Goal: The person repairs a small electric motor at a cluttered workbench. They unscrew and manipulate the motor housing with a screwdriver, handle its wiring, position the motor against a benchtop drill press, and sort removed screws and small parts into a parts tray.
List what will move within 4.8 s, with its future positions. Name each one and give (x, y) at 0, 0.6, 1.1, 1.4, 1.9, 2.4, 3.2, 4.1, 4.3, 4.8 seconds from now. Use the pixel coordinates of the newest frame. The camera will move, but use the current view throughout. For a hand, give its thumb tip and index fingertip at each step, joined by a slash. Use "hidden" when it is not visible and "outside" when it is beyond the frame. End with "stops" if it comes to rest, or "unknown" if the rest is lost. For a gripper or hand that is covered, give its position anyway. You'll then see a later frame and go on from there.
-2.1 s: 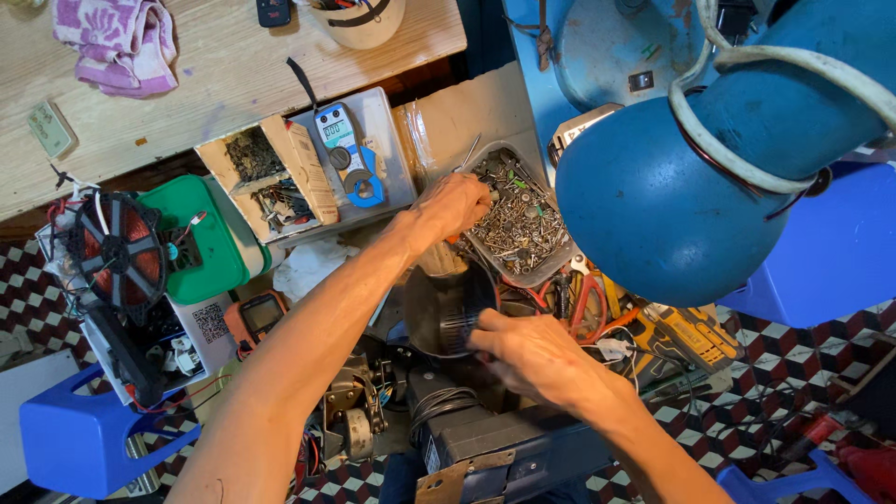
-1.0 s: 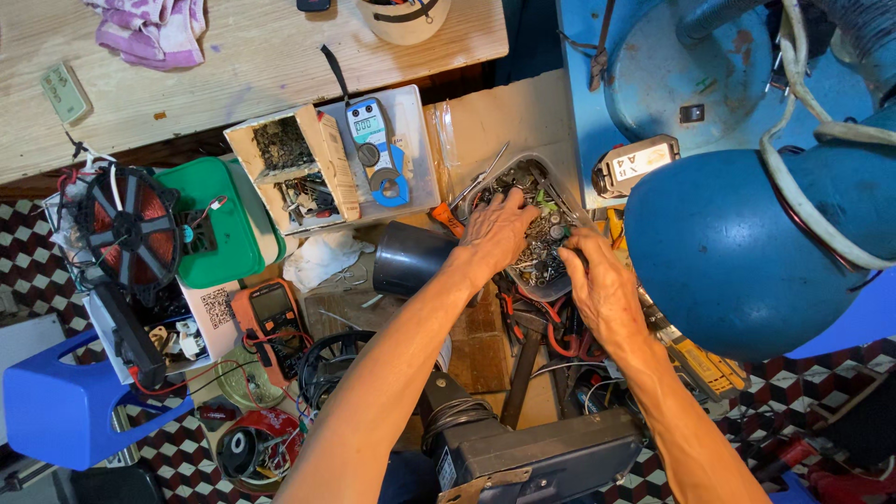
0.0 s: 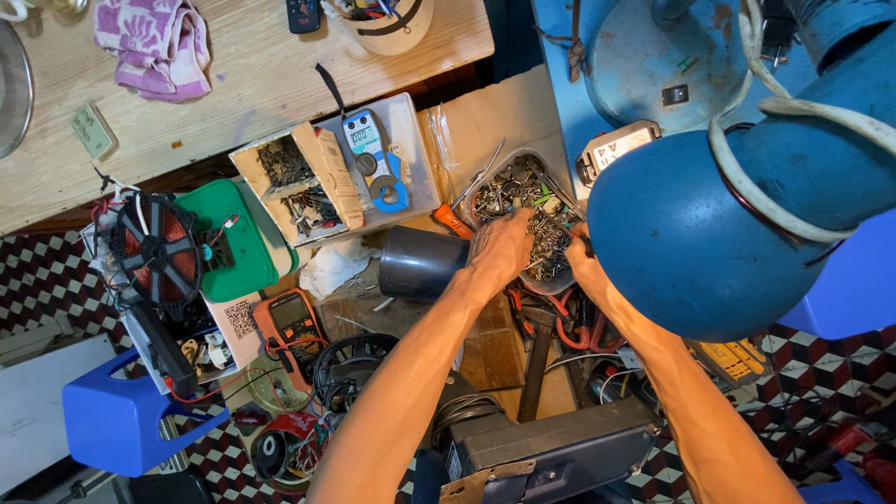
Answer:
red and black screwdriver: hidden hidden hidden hidden (601, 315) outside (340, 442) (325, 449) (330, 446) (331, 441)
electric motor assembly with dark box base: (462, 417) (462, 417) (462, 417) (462, 417) (462, 417) (462, 417) (424, 379) (416, 378) (418, 378) (429, 387)
left hand: (526, 240)/(526, 217) (534, 229)/(537, 208) (546, 225)/(546, 217) (546, 222)/(543, 221) (535, 358)/(528, 336) outside (321, 496)/(261, 442) (322, 503)/(253, 443) outside/(258, 448) outside/(288, 470)
right hand: (583, 242)/(581, 236) (593, 264)/(591, 270) (607, 278)/(606, 284) (619, 301)/(606, 320) (576, 354)/(569, 331) outside (342, 464)/(352, 444) (328, 470)/(339, 462) (332, 465)/(346, 461) (329, 473)/(349, 455)

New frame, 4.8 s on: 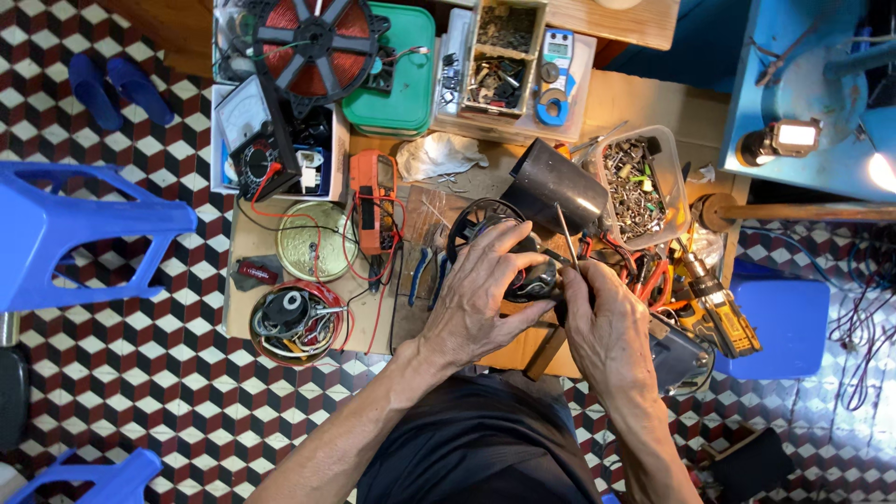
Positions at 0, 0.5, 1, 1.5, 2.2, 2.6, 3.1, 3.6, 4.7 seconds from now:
red and black screwdriver: (571, 249) (710, 309) (692, 341) (674, 350) (640, 365) (620, 351) (618, 344) (609, 316) (601, 337)
electric motor assembly with dark box base: (543, 280) (572, 312) (561, 312) (563, 311) (577, 312) (576, 307) (574, 304) (564, 299) (581, 306)
left hand: (548, 310)/(538, 256) (559, 297)/(548, 279) (553, 312)/(562, 296) (556, 309)/(561, 293) (543, 305)/(552, 285) (539, 301)/(542, 275) (539, 297)/(546, 253) (534, 314)/(540, 249) (550, 316)/(575, 294)
right hand: (569, 271)/(571, 270) (690, 335)/(671, 325) (679, 361)/(661, 349) (679, 356)/(662, 346) (635, 379)/(639, 355) (619, 366)/(621, 343) (615, 365)/(626, 336) (616, 341)/(630, 322) (600, 363)/(625, 322)

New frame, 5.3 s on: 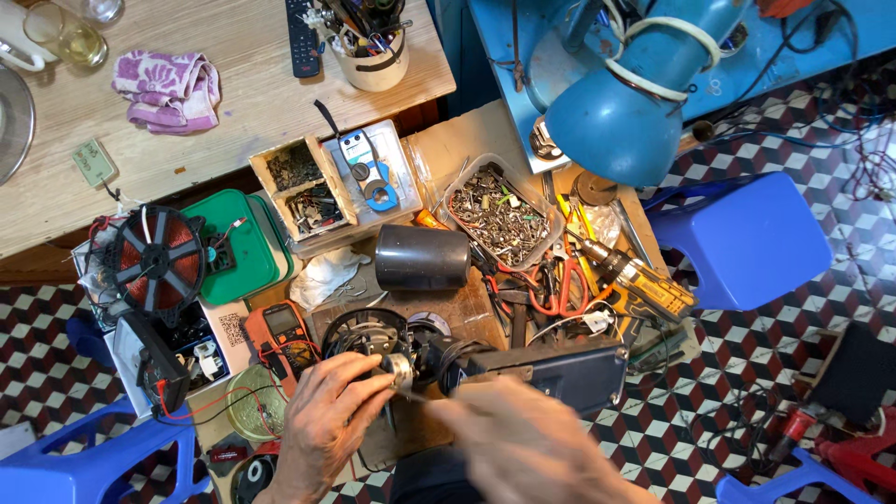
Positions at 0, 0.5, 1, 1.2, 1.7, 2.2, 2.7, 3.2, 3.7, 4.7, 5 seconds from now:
red and black screwdriver: (420, 399) hidden hidden hidden (537, 207) (525, 193) (529, 196) (519, 193) (525, 199) (518, 212) (530, 207)
electric motor assembly with dark box base: (451, 364) (468, 336) stops
left hand: (389, 395)/(386, 372) (505, 224)/(506, 223) (509, 217)/(509, 217) (505, 235)/(506, 234) (490, 218)/(493, 192) (517, 246)/(518, 238) (474, 217)/(474, 196) (499, 248)/(500, 237) (465, 212)/(471, 202) (465, 229)/(471, 229) (463, 230)/(469, 231)
right hand: (475, 428)/(456, 388) (570, 229)/(565, 220) (556, 241)/(554, 243) (570, 232)/(569, 232) (544, 232)/(543, 223) (540, 211)/(539, 201) (539, 219)/(538, 211) (533, 211)/(531, 202) (534, 220)/(529, 211) (527, 238)/(519, 223) (536, 226)/(531, 216)

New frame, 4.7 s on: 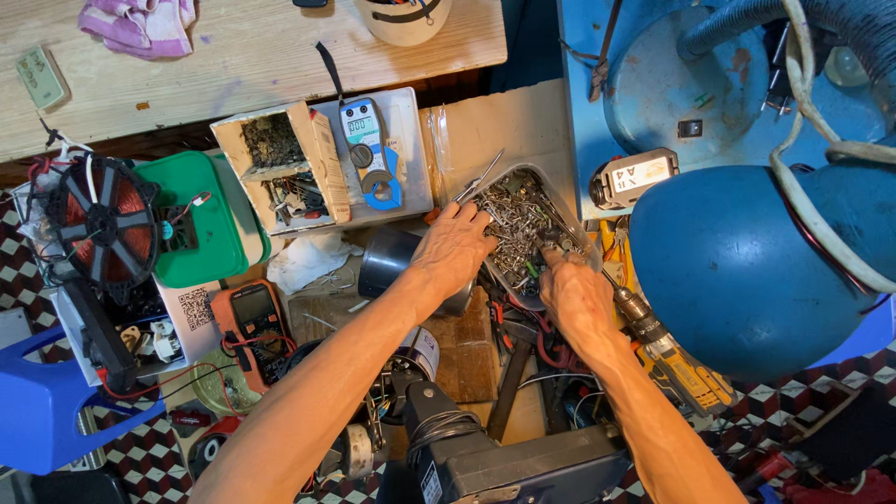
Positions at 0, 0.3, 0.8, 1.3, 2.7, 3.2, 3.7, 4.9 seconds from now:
red and black screwdriver: (550, 242) (566, 246) (557, 247) (551, 251) (539, 288) (543, 255) (516, 242) (575, 290)
left hand: (479, 252)/(487, 250) (476, 254)/(484, 253) (478, 253)/(484, 254) (473, 245)/(503, 217) (478, 254)/(503, 228) (486, 252)/(497, 245) (487, 251)/(494, 245) (512, 252)/(505, 246)
right hand: (554, 279)/(548, 256) (568, 275)/(565, 257) (564, 264)/(558, 242) (562, 274)/(560, 255) (549, 302)/(545, 288) (550, 271)/(553, 255) (515, 255)/(521, 238) (588, 300)/(582, 290)

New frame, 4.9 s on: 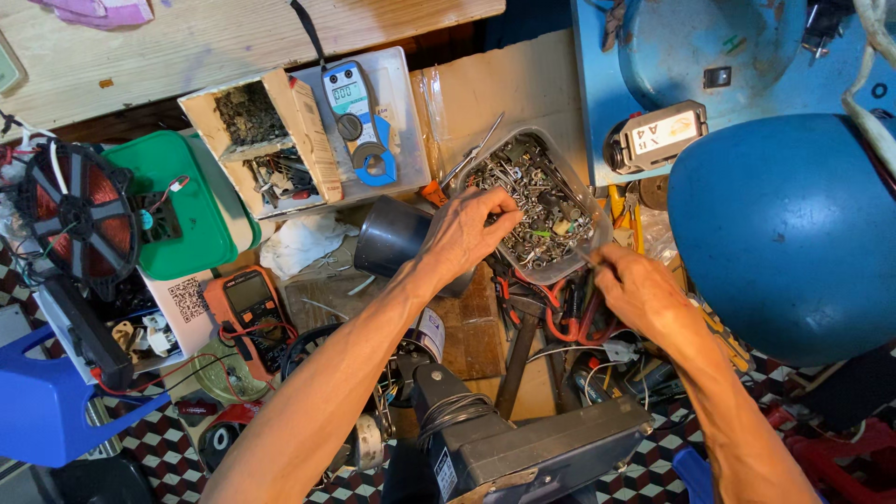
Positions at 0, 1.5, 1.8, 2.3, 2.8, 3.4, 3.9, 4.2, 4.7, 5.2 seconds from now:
left hand: (517, 218)/(509, 213) (512, 225)/(517, 214) (532, 243)/(528, 224) (522, 219)/(521, 196) (542, 274)/(554, 209) (526, 252)/(520, 230) (520, 244)/(532, 235) (535, 261)/(538, 229) (538, 248)/(530, 211) (527, 251)/(526, 196)
right hand: (599, 266)/(592, 255) (624, 268)/(622, 275) (609, 287)/(609, 281) (593, 268)/(597, 265) (622, 283)/(631, 270) (594, 266)/(596, 255) (583, 265)/(582, 275) (621, 287)/(612, 283) (633, 277)/(635, 269) (606, 277)/(607, 279)

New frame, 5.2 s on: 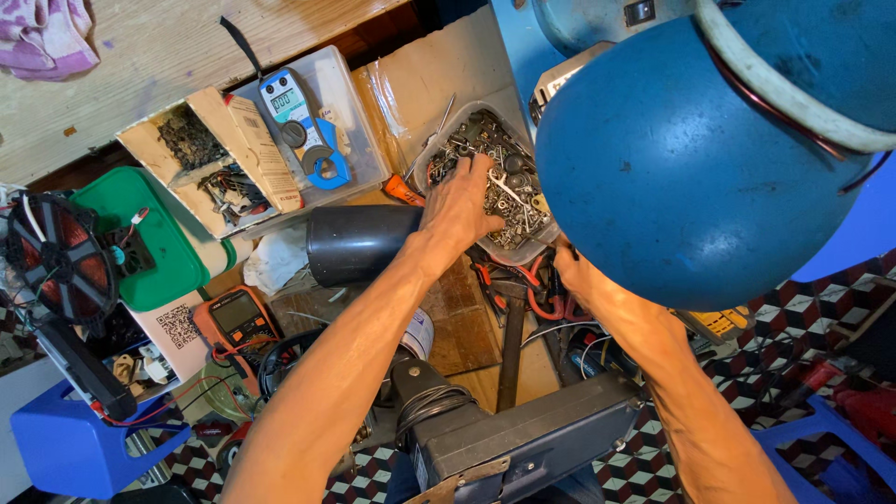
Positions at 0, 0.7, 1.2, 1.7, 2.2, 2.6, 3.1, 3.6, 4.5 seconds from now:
left hand: (499, 225)/(488, 167) (489, 230)/(496, 172) (497, 212)/(491, 174) (487, 220)/(490, 167) (484, 213)/(488, 171) (490, 224)/(496, 219) (512, 221)/(501, 209) (518, 212)/(501, 210) (512, 215)/(499, 190)
right hand: (573, 238)/(575, 240) (613, 211)/(619, 201) (592, 219)/(597, 222) (549, 253)/(548, 249) (551, 244)/(552, 234) (553, 243)/(553, 239) (565, 233)/(567, 228) (557, 259)/(552, 246) (576, 243)/(575, 235)

